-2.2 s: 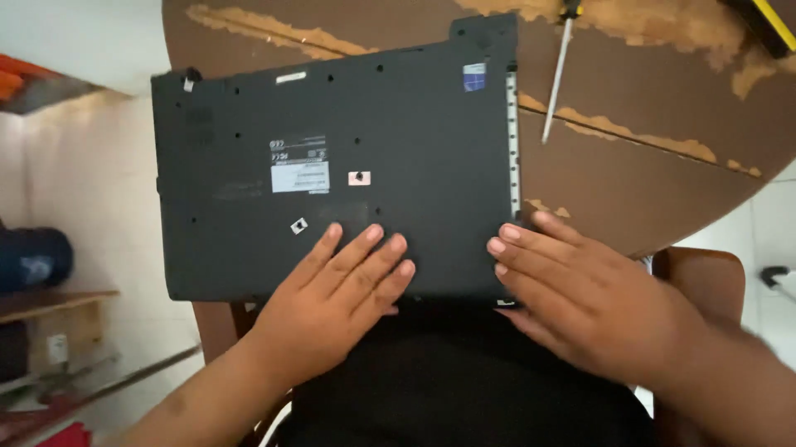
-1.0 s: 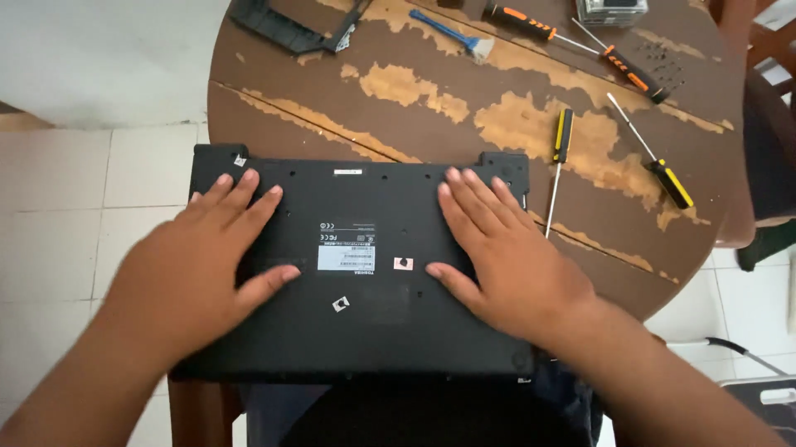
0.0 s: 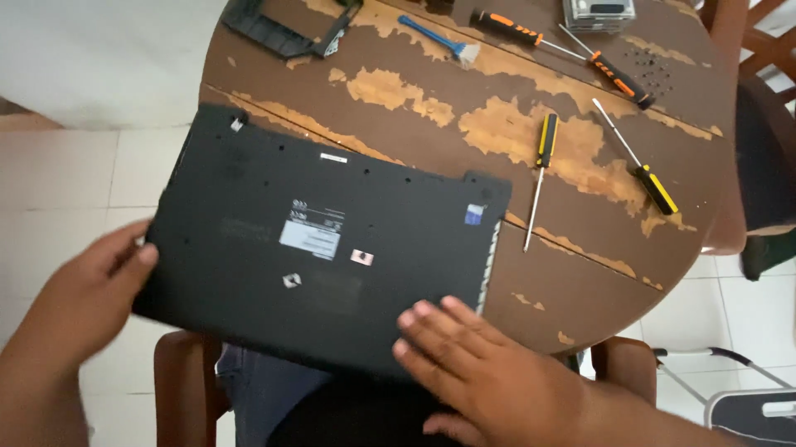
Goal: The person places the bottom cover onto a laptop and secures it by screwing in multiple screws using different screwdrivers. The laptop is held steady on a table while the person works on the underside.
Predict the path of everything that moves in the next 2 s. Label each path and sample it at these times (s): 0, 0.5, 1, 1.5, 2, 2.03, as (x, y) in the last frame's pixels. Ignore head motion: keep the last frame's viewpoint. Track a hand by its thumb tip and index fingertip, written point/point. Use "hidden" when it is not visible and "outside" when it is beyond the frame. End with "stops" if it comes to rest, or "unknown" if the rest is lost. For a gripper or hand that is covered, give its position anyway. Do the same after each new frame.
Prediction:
black laptop: (321, 248) (328, 213) (338, 213) (336, 215) (322, 207) (319, 207)
yellow and black Phillips screwdriver: (541, 176) (543, 174) (587, 150) (625, 171) (586, 173) (586, 171)
left hand: (153, 250)/(157, 224) (166, 129)/(154, 108) (213, 123)/(184, 134) (280, 164)/(236, 91) (481, 190)/(495, 184) (480, 190)/(495, 181)
right hand: (424, 421)/(402, 342) (534, 143)/(556, 115) (609, 107)/(636, 51) (644, 137)/(619, 150) (598, 161)/(629, 96) (596, 159)/(628, 93)

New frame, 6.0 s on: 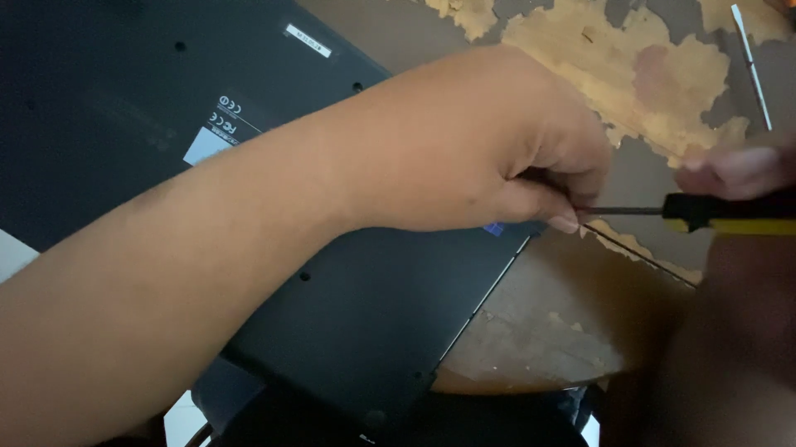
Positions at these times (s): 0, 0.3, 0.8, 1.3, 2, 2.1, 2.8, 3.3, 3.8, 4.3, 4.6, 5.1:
black laptop: (255, 168) (259, 170) (263, 163) (248, 188) (248, 188) (248, 188) (248, 188) (241, 175) (234, 169) (238, 166) (238, 169) (240, 172)
yellow and black Phillips screwdriver: (684, 212) (687, 193) (688, 198) outside (535, 41) (533, 42) (543, 35) (500, 27) stops
yellow and black flathead screwdriver: (761, 106) (761, 106) (761, 106) (761, 106) outside (749, 126) (665, 123) stops
orange and black precision screwdriver: outside outside outside outside outside outside outside hidden (608, 44) (571, 84) (559, 95) (547, 125)
left hand: (574, 223)/(570, 221) (585, 225)/(560, 203) (587, 210)/(575, 208) (572, 29)/(638, 7) (471, 16)/(498, 13) (474, 18)/(494, 23) (508, 60)/(520, 11) (513, 183)/(542, 172) (503, 170)/(515, 185) (502, 170)/(491, 185) stops

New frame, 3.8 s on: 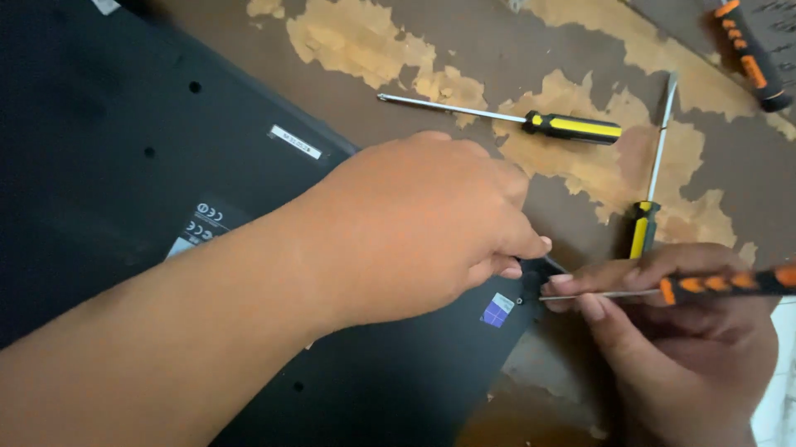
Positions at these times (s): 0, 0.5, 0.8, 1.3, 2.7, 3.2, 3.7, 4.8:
black laptop: (224, 267) (226, 256) (226, 257) (227, 257) (229, 256) (245, 268) stops
orange and black precision screwdriver: (690, 289) (623, 273) (608, 279) (595, 313) (573, 284) hidden hidden hidden
left hand: (509, 256)/(518, 264) (508, 255)/(494, 262) (507, 253)/(492, 265) (506, 251)/(494, 263) (503, 248)/(495, 265) (557, 312)/(705, 293) outside (692, 423)/(707, 392)
right hand: (583, 302)/(635, 289) (582, 303)/(637, 291) (583, 306)/(635, 292) (571, 300)/(587, 337) (577, 299)/(604, 306) (607, 306)/(656, 246) unknown

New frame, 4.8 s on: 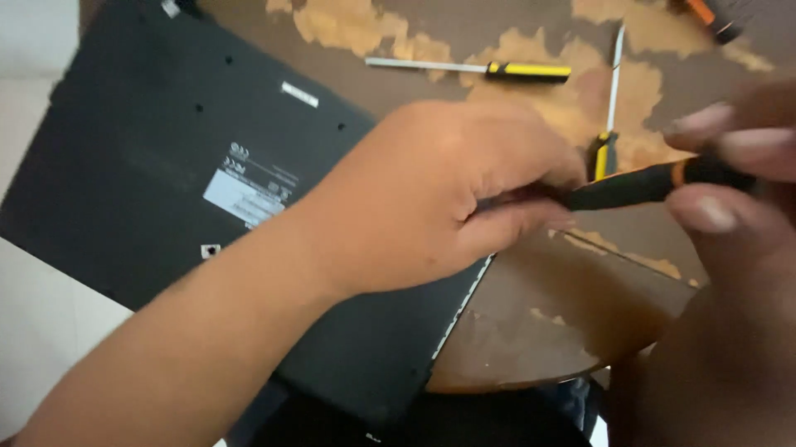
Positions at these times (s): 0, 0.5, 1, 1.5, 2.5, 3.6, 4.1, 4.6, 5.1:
orange and black precision screwdriver: (597, 195) (595, 174) (602, 188) (606, 181) (599, 203) (598, 194) (593, 194) (601, 210) (599, 202)
left hand: (561, 215)/(570, 192) (563, 202)/(588, 177) (567, 212)/(588, 188) (564, 204)/(585, 187) (561, 217)/(578, 196) (556, 214)/(572, 204) (544, 208)/(569, 197) (548, 219)/(573, 213) (540, 212)/(574, 211)
right hand: (687, 204)/(742, 149) (763, 126)/(783, 175) (714, 185)/outside (693, 146)/outside (709, 172)/(741, 133) outside (712, 177)/(684, 104) (735, 192)/(682, 141) (644, 206)/(705, 130)

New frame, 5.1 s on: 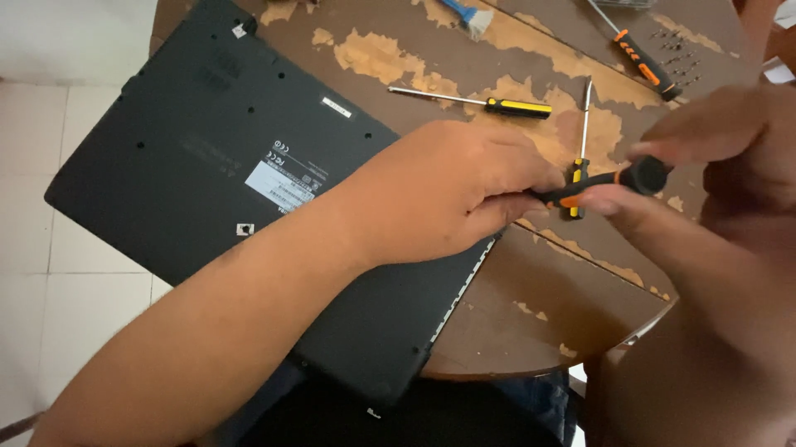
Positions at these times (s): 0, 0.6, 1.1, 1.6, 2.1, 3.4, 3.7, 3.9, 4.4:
black laptop: (295, 201) (295, 201) (295, 201) (295, 201) (295, 201) (306, 187) stops
orange and black precision screwdriver: (572, 195) (560, 177) (575, 187) (563, 174) (543, 171) (604, 193) (588, 200) (588, 203) (631, 221)
left hand: (529, 202)/(554, 203) (538, 203)/(521, 189) (526, 217)/(522, 195) (510, 215)/(498, 218) (516, 228)/(481, 205) (474, 191)/(499, 193) (469, 195)/(502, 187) (486, 188)/(470, 190) (495, 188)/(467, 194)
right hand: (604, 198)/(642, 145) (538, 189)/(586, 162) (555, 195)/(564, 156) (533, 195)/(572, 130) (509, 191)/(547, 158) (565, 196)/(624, 167) (556, 211)/(606, 177) (548, 224)/(593, 176) (623, 211)/(599, 214)

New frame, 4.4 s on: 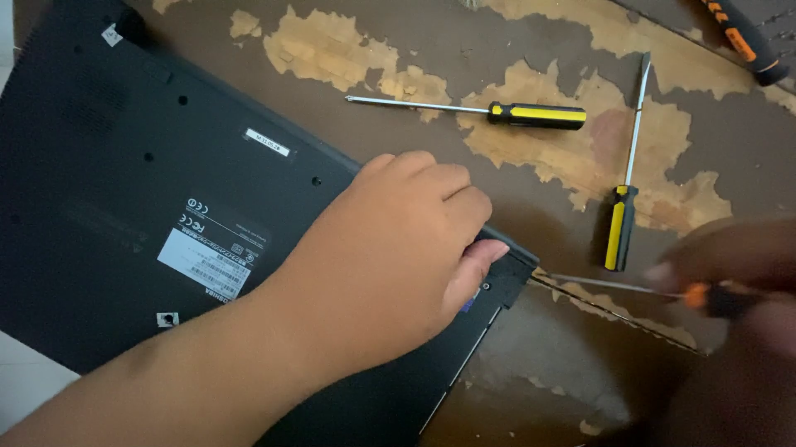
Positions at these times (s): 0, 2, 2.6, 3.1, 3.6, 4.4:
orange and black precision screwdriver: (703, 297) (678, 344) (698, 362) (670, 376) (668, 353) (606, 219)
left hand: (500, 251)/(462, 252) (486, 260)/(467, 260) (484, 258)/(479, 254) (487, 261)/(488, 249) (456, 256)/(468, 256) (481, 228)/(461, 250)
right hand: (691, 286)/(652, 272) (668, 349)/(634, 322) (660, 355)/(652, 350) (640, 365)/(664, 369) (624, 337)/(610, 346) (592, 296)/(562, 324)

